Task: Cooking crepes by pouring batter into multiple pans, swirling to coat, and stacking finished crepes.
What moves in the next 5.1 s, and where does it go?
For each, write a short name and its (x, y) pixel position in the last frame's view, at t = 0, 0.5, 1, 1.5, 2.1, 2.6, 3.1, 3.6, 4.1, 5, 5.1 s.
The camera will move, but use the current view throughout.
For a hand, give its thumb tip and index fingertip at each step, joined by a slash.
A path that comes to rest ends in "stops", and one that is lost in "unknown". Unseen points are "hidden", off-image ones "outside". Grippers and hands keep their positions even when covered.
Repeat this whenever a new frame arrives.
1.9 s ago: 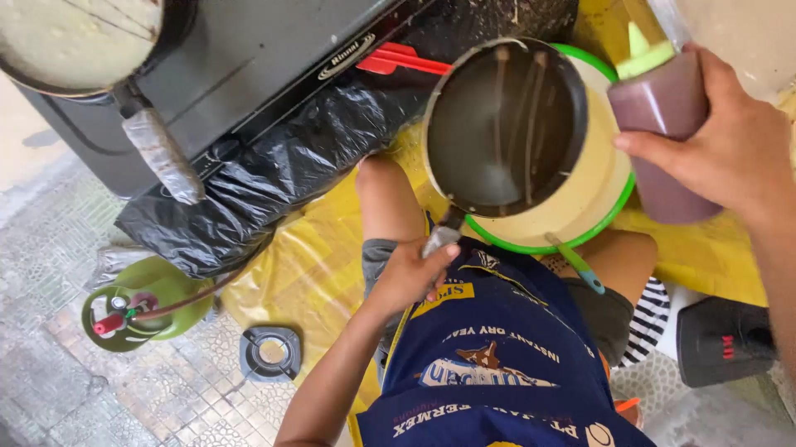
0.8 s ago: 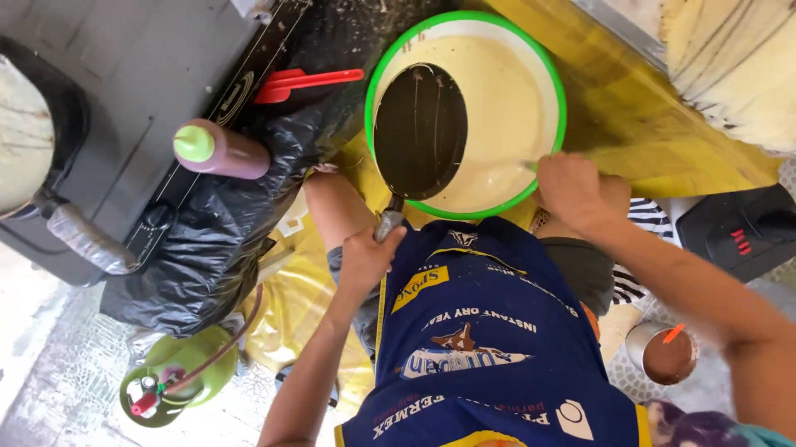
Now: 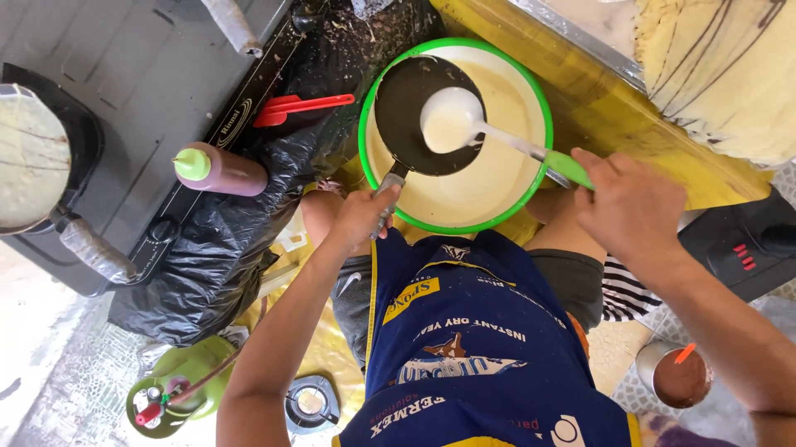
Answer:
black frying pan with wrapped handle: (429, 115) (415, 117) (460, 69) (497, 157) (524, 139) (541, 134) (461, 122) (464, 136) (426, 152) outside outside
black frying pan with wrapped handle: hidden outside outside outside outside outside outside outside outside outside (517, 3)
ladle with green handle: (510, 140) (507, 95) (521, 141) (548, 147) (660, 102) (593, 114) (546, 172) (521, 209) (527, 219) (536, 237) (536, 237)
left hand: (394, 188)/(390, 212) (377, 206)/(391, 225) (443, 194)/(445, 213) (454, 219)/(433, 243) (468, 248)/(467, 260) (471, 248)/(467, 259) (394, 213)/(359, 221) (396, 212)/(371, 228) (412, 240)/(413, 252) (226, 27)/(248, 47) (223, 30)/(244, 46)
right hand: (587, 183)/(584, 150) (594, 157)/(587, 116) (622, 212)/(607, 169) (592, 206)/(600, 174) (666, 186)/(681, 143) (645, 189)/(652, 145) (575, 205)/(583, 196) (536, 227)/(541, 234) (476, 164)/(471, 149) (556, 68)/(512, 59) (583, 136)/(540, 123)

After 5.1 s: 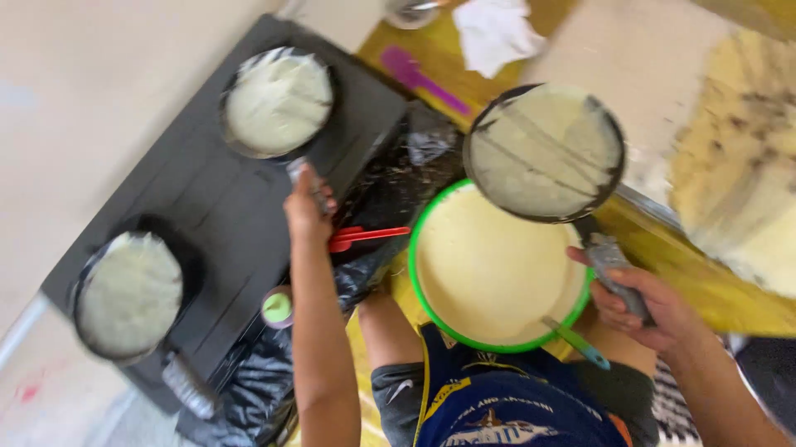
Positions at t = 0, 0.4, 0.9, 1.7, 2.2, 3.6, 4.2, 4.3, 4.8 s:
black frying pan with wrapped handle: (280, 103) (279, 120) stops
black frying pan with wrapped handle: (545, 153) (702, 201) (780, 104) hidden hidden outside (184, 319) (113, 401) (360, 289)
chocolate squeeze bottle with green cap: (279, 307) (279, 307) (279, 307) (279, 307) (279, 307) (279, 307) (279, 307) (279, 307) (436, 273)
crepe with chocolate stripes: (545, 151) (702, 200) (781, 102) hidden hidden (780, 116) hidden hidden hidden
left hand: (302, 169)/(317, 178) (357, 264)/(417, 288) (406, 328)/(427, 341) (436, 335)/(454, 350) (481, 333)/(486, 349) (704, 150)/(736, 121) (356, 414)/(344, 401) outside (385, 402)/(393, 414)
right hand: (613, 274)/(571, 254) (723, 333)/(685, 295) outside outside outside outside/(795, 356) (375, 318)/(379, 336) (328, 350)/(324, 294) (442, 280)/(450, 224)

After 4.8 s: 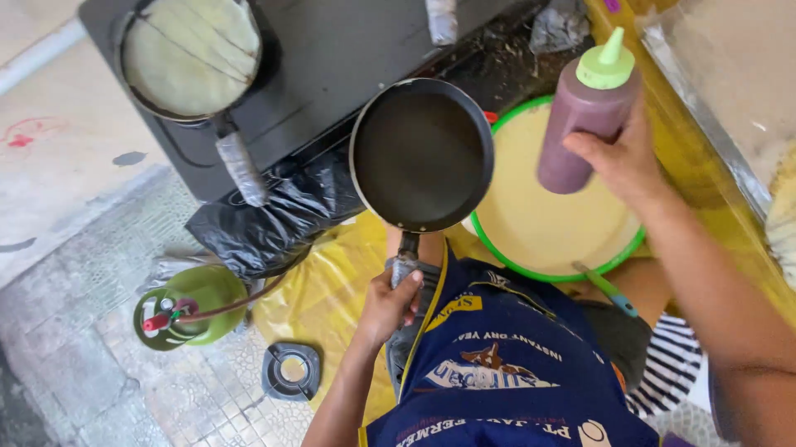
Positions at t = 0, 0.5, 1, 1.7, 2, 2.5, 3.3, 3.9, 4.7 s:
black frying pan with wrapped handle: (422, 155) (576, 193) (578, 175) (222, 91) (505, 132) (535, 148) (539, 121) (561, 99) (621, 173)
chocolate squeeze bottle with green cap: (587, 118) (621, 189) (678, 212) (355, 114) (360, 124) stops
ladle with green handle: (602, 286) (602, 286) (602, 286) (602, 286) (578, 262) (651, 200) (641, 152) (638, 184) (666, 190)
left hand: (413, 273)/(416, 287) (512, 273)/(491, 290) (513, 259)/(500, 275) (324, 306)/(335, 299) (452, 253)/(433, 265) (459, 220)/(429, 230) (471, 178)/(462, 207) (507, 213)/(507, 230) (514, 248)/(498, 261)
right hand: (555, 148)/(593, 87) (609, 219)/(642, 176) (640, 221)/(696, 211) (343, 155)/(370, 86) (561, 259)/(585, 258) (685, 229)/(688, 232) (687, 219)/(696, 183) (696, 269)/(711, 225) (704, 282)/(727, 245)

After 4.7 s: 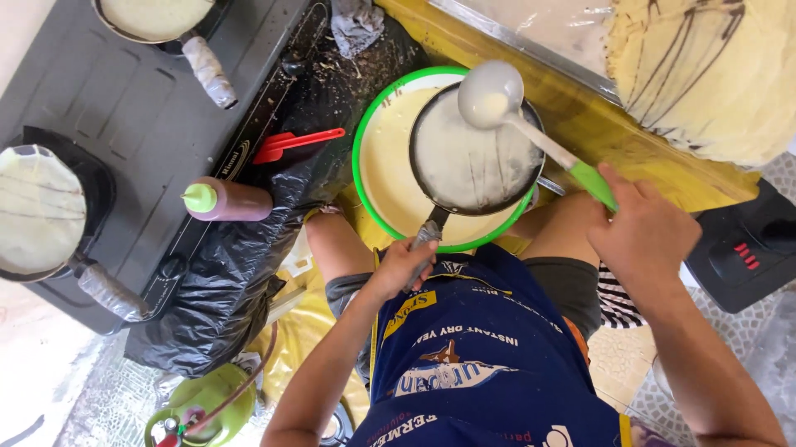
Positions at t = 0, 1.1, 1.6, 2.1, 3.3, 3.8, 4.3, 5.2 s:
black frying pan with wrapped handle: (476, 147) (443, 158) (455, 155) (417, 169) (67, 221) stops
black frying pan with wrapped handle: (35, 214) (35, 214) (35, 214) (35, 214) (475, 94) outside (617, 43) (344, 125)
ladle with green handle: (537, 137) (515, 225) (511, 227) hidden (525, 246) stops
crepe with chocolate stripes: (35, 214) (35, 214) (35, 214) (35, 214) (472, 93) hidden hidden outside
left hand: (435, 244)/(430, 260) (394, 222)/(369, 241) (400, 234)/(389, 243) (358, 223)/(368, 239) (109, 295)/(153, 277) unknown
right hand: (606, 209)/(609, 165) (533, 241)/(532, 227) (525, 242)/(530, 222) (184, 305)/(211, 286) (578, 205)/(525, 188) (766, 71)/outside outside (698, 30)/(687, 64)

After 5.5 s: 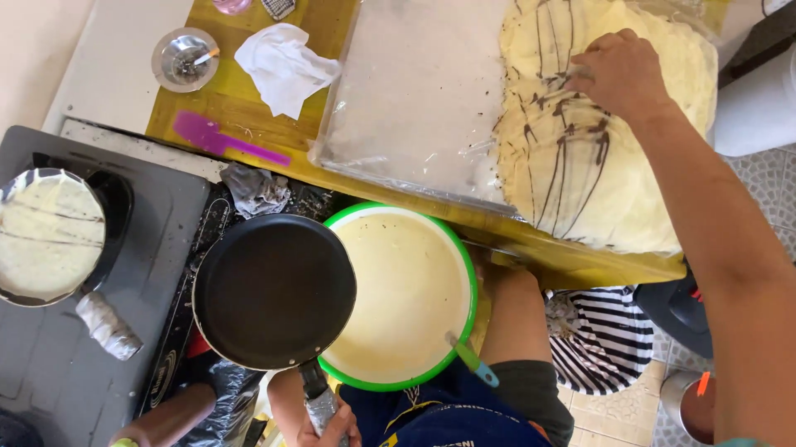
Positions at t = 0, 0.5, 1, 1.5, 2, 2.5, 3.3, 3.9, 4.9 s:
black frying pan with wrapped handle: (275, 292) (287, 280) (302, 286) (226, 308) outside (309, 347) (229, 359) outside (303, 293)
chocolate squeeze bottle with green cap: (168, 420) (168, 420) (168, 420) (168, 420) (156, 411) (349, 347) (302, 289) hidden (168, 389)
ladle with green handle: (469, 358) (469, 358) (469, 358) (469, 358) (469, 358) (469, 358) (469, 358) hidden (426, 288)
left hand: (343, 411)/(343, 407) (350, 397)/(346, 386) (357, 404)/(355, 395) (321, 428)/(322, 419) outside (348, 433)/(355, 442) outside outside (304, 381)/(293, 397)
right hand: (575, 76)/(579, 63) (575, 21)/(582, 22) (614, 49)/(614, 48) (481, 120)/(477, 107) (175, 426)/(173, 374) (372, 360)/(349, 309) (305, 308)/(287, 242) (310, 369)/(302, 339) (493, 300)/(498, 271)

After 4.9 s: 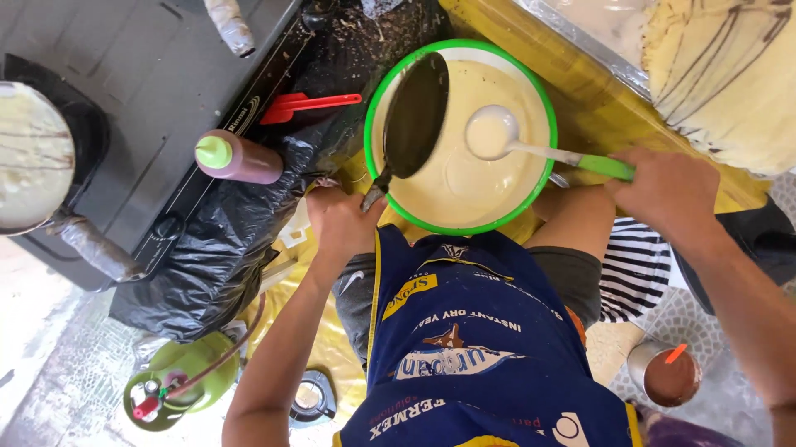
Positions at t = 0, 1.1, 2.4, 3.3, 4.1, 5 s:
black frying pan with wrapped handle: (415, 114) (408, 78) (464, 123) (486, 117) (452, 135) outside
ladle with green handle: (545, 151) (502, 121) (576, 121) (543, 186) (528, 217) (486, 180)
left hand: (385, 200)/(365, 213) (424, 210)/(426, 217) (422, 212)/(414, 230) (404, 209)/(373, 217) (396, 202)/(380, 217) (225, 7)/(252, 29)
right hand: (611, 183)/(623, 160) (598, 185)/(594, 141) (614, 183)/(634, 155) (577, 205)/(574, 191) (530, 223)/(539, 212) outside

